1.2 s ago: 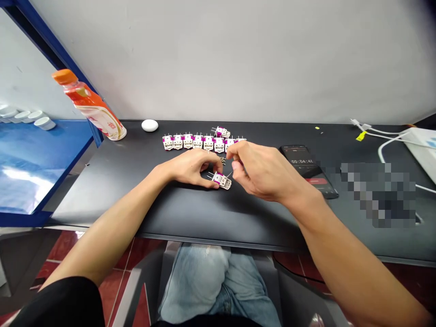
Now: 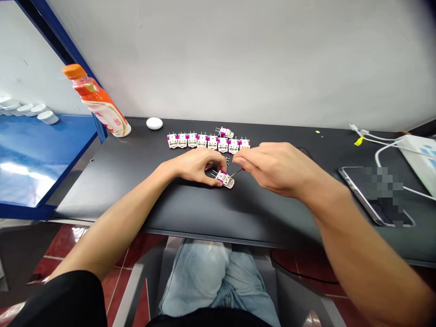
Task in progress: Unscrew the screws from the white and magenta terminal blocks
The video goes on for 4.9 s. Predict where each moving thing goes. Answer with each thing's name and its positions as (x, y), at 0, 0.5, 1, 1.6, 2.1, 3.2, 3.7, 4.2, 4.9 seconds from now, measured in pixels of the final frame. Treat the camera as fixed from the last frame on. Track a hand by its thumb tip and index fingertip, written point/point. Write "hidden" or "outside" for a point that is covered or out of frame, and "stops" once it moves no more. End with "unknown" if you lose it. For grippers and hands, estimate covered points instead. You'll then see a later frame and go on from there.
purple-handled screwdriver: (241, 169) (237, 170) (236, 164) stops
right hand: (237, 161)/(244, 170) (235, 168)/(257, 169) (231, 168)/(244, 167) (239, 164)/(248, 167) (235, 167)/(239, 166) (236, 159)/(247, 165) (233, 162)/(239, 165) (230, 158)/(236, 166) (234, 163)/(240, 168)

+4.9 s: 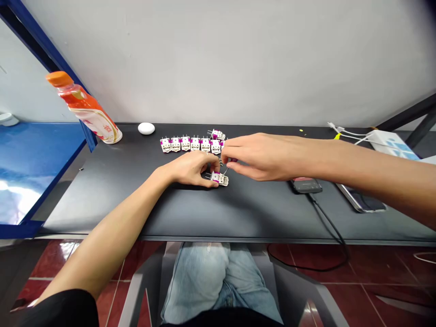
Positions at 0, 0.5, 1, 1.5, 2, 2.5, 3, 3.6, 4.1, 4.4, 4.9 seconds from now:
purple-handled screwdriver: (230, 163) (228, 166) (228, 166) (232, 164) (228, 167) (232, 167) (235, 169) (235, 171) (234, 167) (234, 161) (237, 169)
left hand: (216, 185)/(215, 175) (215, 185)/(214, 175) (216, 185)/(215, 175) (216, 185)/(216, 175) (216, 185)/(216, 175) (226, 186)/(226, 177) (222, 188)/(226, 182) (222, 187)/(226, 181) (224, 185)/(226, 179) (227, 174)/(223, 175) (214, 154)/(215, 154)
right hand: (228, 164)/(233, 169) (228, 166)/(229, 169) (227, 165)/(231, 168) (230, 166)/(228, 170) (232, 164)/(232, 173) (234, 164)/(232, 173) (233, 168)/(242, 171) (234, 169)/(244, 172) (236, 163)/(238, 171) (237, 156)/(237, 163) (236, 164)/(239, 171)

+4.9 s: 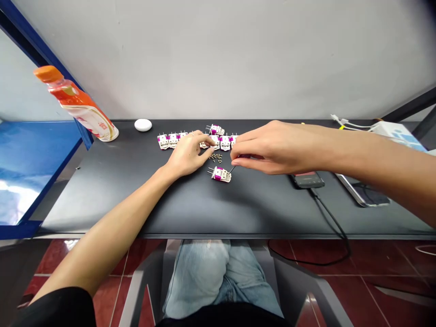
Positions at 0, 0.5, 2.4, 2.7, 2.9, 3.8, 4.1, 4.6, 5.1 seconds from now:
purple-handled screwdriver: (236, 164) (229, 169) hidden hidden (232, 167) (230, 168) (232, 169) (233, 161) (235, 154)
left hand: (212, 150)/(214, 149) (221, 177)/(216, 170) (217, 180)/(217, 171) (218, 180)/(218, 170) (217, 179)/(217, 170) (216, 180)/(216, 171) stops
right hand: (234, 159)/(238, 167) (231, 164)/(234, 169) (229, 167)/(236, 168) (227, 167)/(228, 171) (224, 160)/(235, 165) (228, 163)/(228, 164) (229, 162)/(226, 162) (224, 165)/(223, 160) (226, 166)/(229, 165)

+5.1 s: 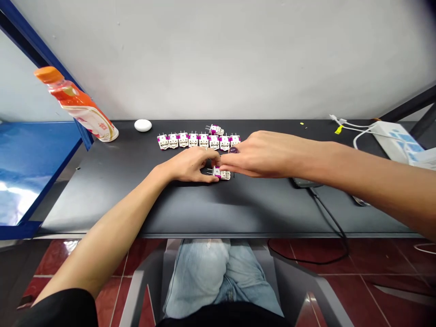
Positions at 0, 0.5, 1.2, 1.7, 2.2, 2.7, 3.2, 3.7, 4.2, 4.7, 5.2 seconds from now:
purple-handled screwdriver: (234, 154) (233, 160) (234, 167) (234, 165) (234, 161) (237, 162) (256, 139) (248, 161) (230, 156) (242, 157) (266, 135)
white and magenta terminal block: (221, 174) (221, 173) (221, 173) (221, 173) (221, 173) (221, 173) (221, 174) (215, 182) (214, 183) (214, 183) (254, 138)
left hand: (217, 179)/(212, 172) (216, 180)/(214, 171) (216, 180)/(217, 170) (217, 180)/(217, 170) (216, 180)/(216, 171) (224, 181)/(222, 171) (215, 157)/(213, 160) (210, 187)/(210, 177) (215, 177)/(217, 168) (204, 148)/(199, 156) (197, 143)/(193, 150)
right hand: (225, 166)/(229, 165) (226, 163)/(227, 163) (229, 163)/(233, 165) (231, 162)/(235, 167) (229, 165)/(236, 167) (232, 159)/(245, 164) (250, 139)/(241, 141) (237, 170)/(241, 164) (225, 160)/(223, 164) (229, 161)/(232, 165) (247, 146)/(252, 149)

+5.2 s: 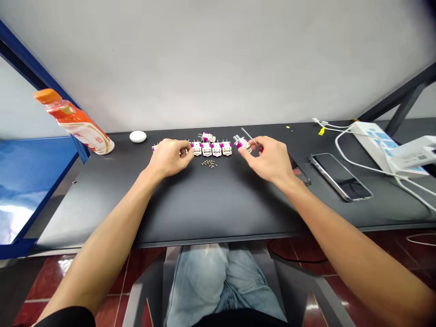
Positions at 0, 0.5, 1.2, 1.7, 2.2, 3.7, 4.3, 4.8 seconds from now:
purple-handled screwdriver: (254, 141) (245, 133) (202, 115) (219, 164) hidden (223, 167) (222, 166) (222, 163)
white and magenta terminal block: (243, 144) (236, 148) (235, 147) (235, 147) (235, 147) hidden hidden hidden
white and magenta terminal block: (208, 137) (208, 137) (206, 121) (216, 182) stops
left hand: (190, 152)/(187, 158) (193, 156)/(191, 161) (190, 154)/(184, 160) (185, 148)/(177, 155) (213, 189)/(220, 176) (212, 188)/(216, 179) (214, 188)/(214, 177) (214, 188)/(212, 178)
right hand: (238, 151)/(243, 154) (238, 139)/(240, 141) (198, 124)/(202, 127) (216, 167)/(217, 170) unknown

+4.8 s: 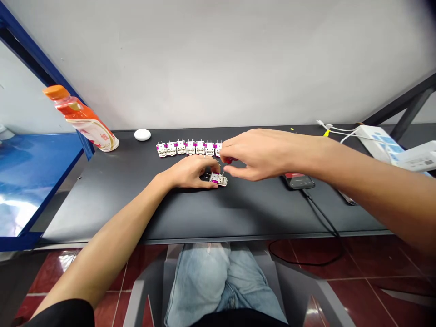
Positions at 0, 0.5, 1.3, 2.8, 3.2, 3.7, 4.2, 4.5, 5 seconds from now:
purple-handled screwdriver: (227, 163) (227, 164) (227, 166) (233, 156) (234, 156) (231, 159) (234, 159) stops
right hand: (227, 166)/(236, 168) (229, 163)/(235, 168) (226, 162)/(231, 164) (229, 158)/(236, 152) (228, 159)/(234, 153) (225, 163)/(228, 154) (226, 163)/(226, 148) stops

